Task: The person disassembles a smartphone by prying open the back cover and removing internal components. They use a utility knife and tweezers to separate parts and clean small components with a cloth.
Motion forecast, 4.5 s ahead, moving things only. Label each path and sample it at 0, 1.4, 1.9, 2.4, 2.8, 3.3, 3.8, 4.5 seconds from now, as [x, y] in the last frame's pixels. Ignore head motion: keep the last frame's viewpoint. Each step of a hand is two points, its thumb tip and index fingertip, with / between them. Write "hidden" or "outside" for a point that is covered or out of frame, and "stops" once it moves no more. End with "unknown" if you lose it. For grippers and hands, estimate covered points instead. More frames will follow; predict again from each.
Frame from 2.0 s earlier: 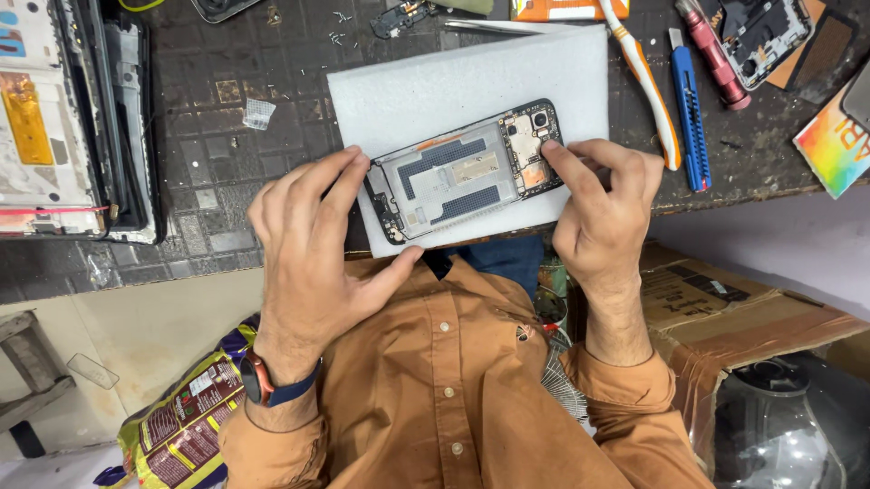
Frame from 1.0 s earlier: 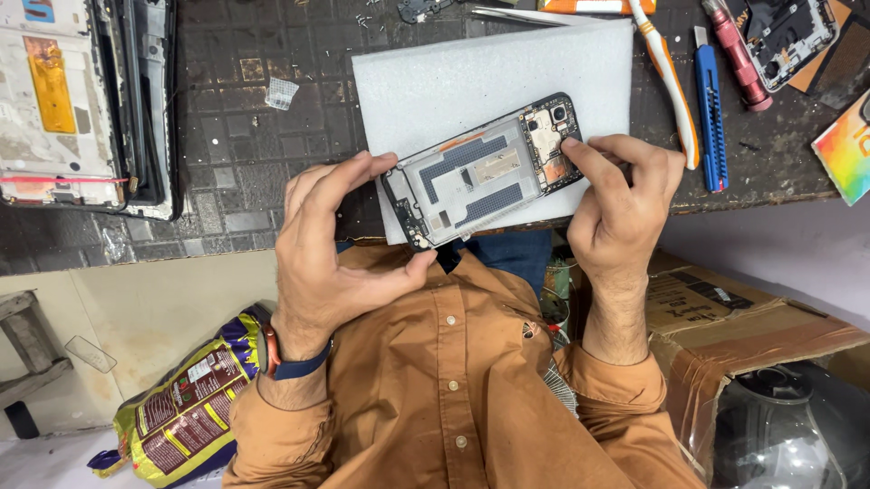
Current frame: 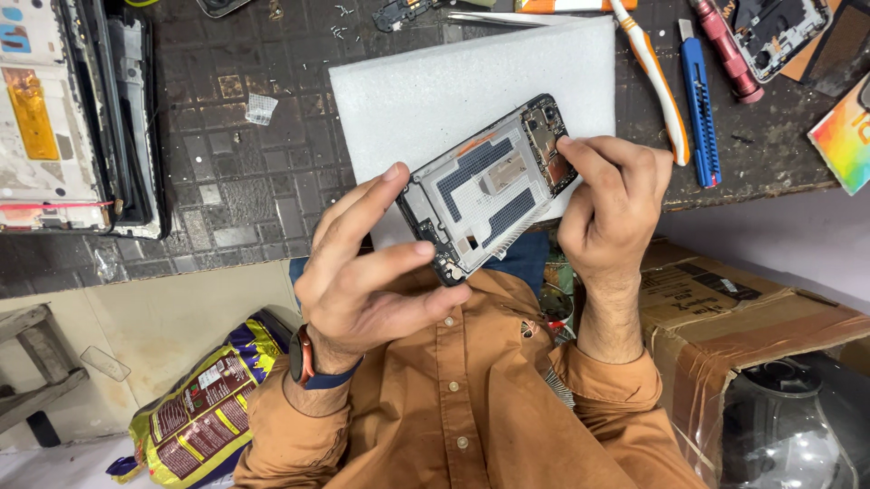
opened black smartphone: [487, 187] [522, 190] [496, 228] [432, 218] [425, 244] [415, 260] [422, 270] [465, 264]
metal tweezers: [513, 18] [513, 18] [513, 18] [513, 18] [513, 18] [465, 19] [576, 74] [575, 115]
left hand: [474, 292]/[418, 236] [617, 251]/[480, 110] [517, 239]/[456, 164] [505, 264]/[436, 124] [495, 300]/[436, 178] [462, 369]/[418, 174] [513, 349]/[411, 194] [466, 359]/[492, 296]
right hand: [595, 180]/[569, 142] [550, 180]/[566, 134] [540, 186]/[571, 136] [549, 189]/[572, 152] [532, 102]/[539, 78] [469, 18]/[478, 0] [611, 94]/[676, 79] [601, 150]/[604, 120]

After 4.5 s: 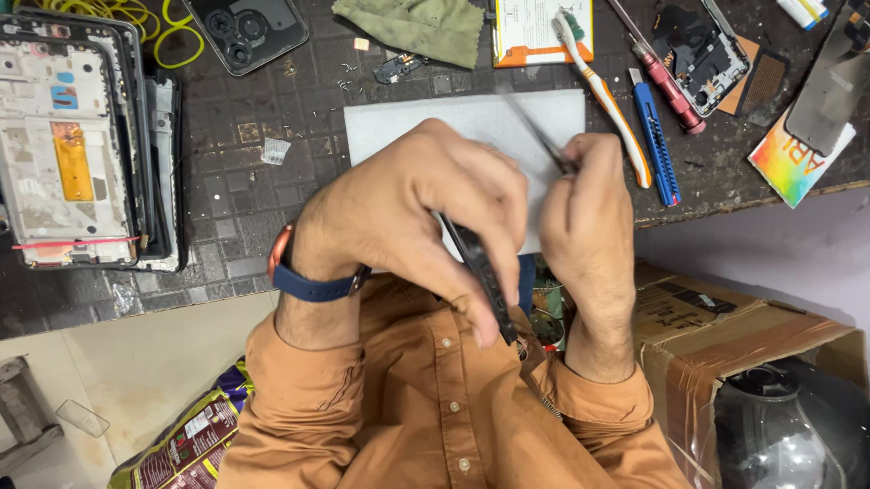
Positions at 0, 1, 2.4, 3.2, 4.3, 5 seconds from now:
opened black smartphone: [476, 265] [483, 210] [473, 218] [471, 222] [484, 226] [474, 219]
metal tweezers: [551, 147] [639, 294] [519, 341] [518, 320] [574, 333] [510, 338]
left hand: [482, 346]/[501, 289] [483, 284]/[500, 238] [474, 284]/[490, 243] [473, 294]/[489, 251] [485, 300]/[505, 251] [473, 289]/[489, 244]
right hand: [576, 174]/[576, 149] [599, 327]/[646, 261] [532, 330]/[532, 297] [523, 335]/[540, 323] [542, 312]/[552, 288] [493, 296]/[513, 320]

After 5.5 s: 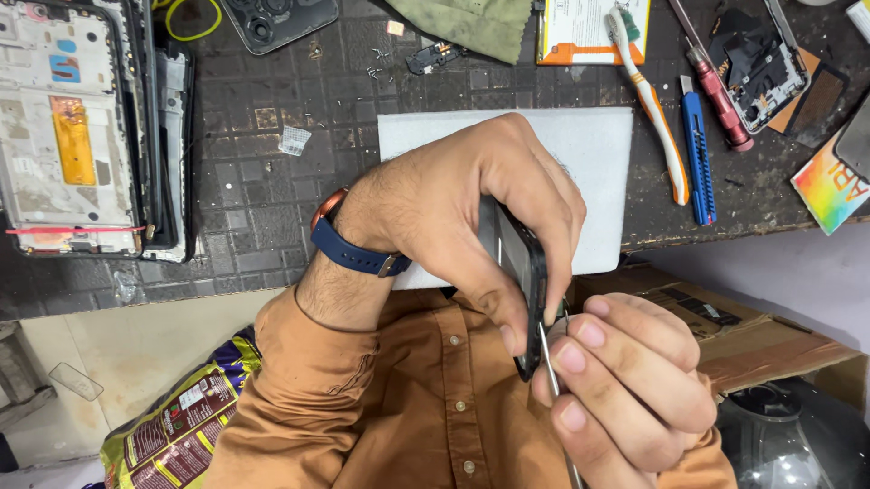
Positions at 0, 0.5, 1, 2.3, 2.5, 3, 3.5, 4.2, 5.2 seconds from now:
opened black smartphone: [523, 272] [530, 268] [528, 265] [536, 265] [533, 264] [540, 246] [542, 257] [539, 257] [546, 244]
metal tweezers: [559, 405] [770, 275] [745, 268] [678, 403] [663, 411] [582, 356] [574, 362] [623, 367] [760, 311]
left hand: [517, 351]/[537, 304] [522, 352]/[543, 297] [521, 346]/[542, 293] [531, 347]/[555, 292] [529, 344]/[561, 289] [540, 332]/[552, 275] [542, 338]/[554, 283] [540, 340]/[551, 283] [552, 332]/[619, 240]
right hand: [538, 370]/[577, 401] [730, 250]/[714, 241] [721, 253]/[713, 239] [640, 377]/[635, 350] [596, 358]/[621, 347] [558, 325]/[569, 334] [556, 336]/[587, 362] [603, 401]/[654, 370] [731, 304]/[763, 264]

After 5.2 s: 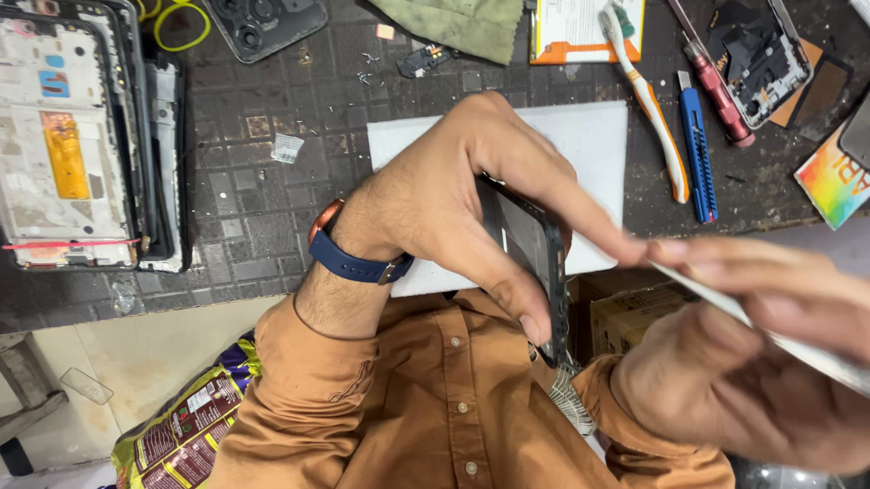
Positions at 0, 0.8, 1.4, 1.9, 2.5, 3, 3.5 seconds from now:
metal tweezers: [754, 323] [648, 411] [589, 392] [584, 375] [712, 388] [686, 405] [664, 432]
left hand: [540, 345]/[606, 251] [549, 335]/[555, 270] [536, 337]/[540, 277] [539, 347]/[550, 283] [536, 340]/[544, 273] [540, 342]/[547, 275] [548, 324]/[555, 262]
right hand: [725, 316]/[758, 274] [608, 379]/[617, 342] [549, 332]/[593, 352] [564, 361]/[610, 379] [675, 378]/[680, 327] [593, 349]/[632, 335] [575, 353]/[597, 331]

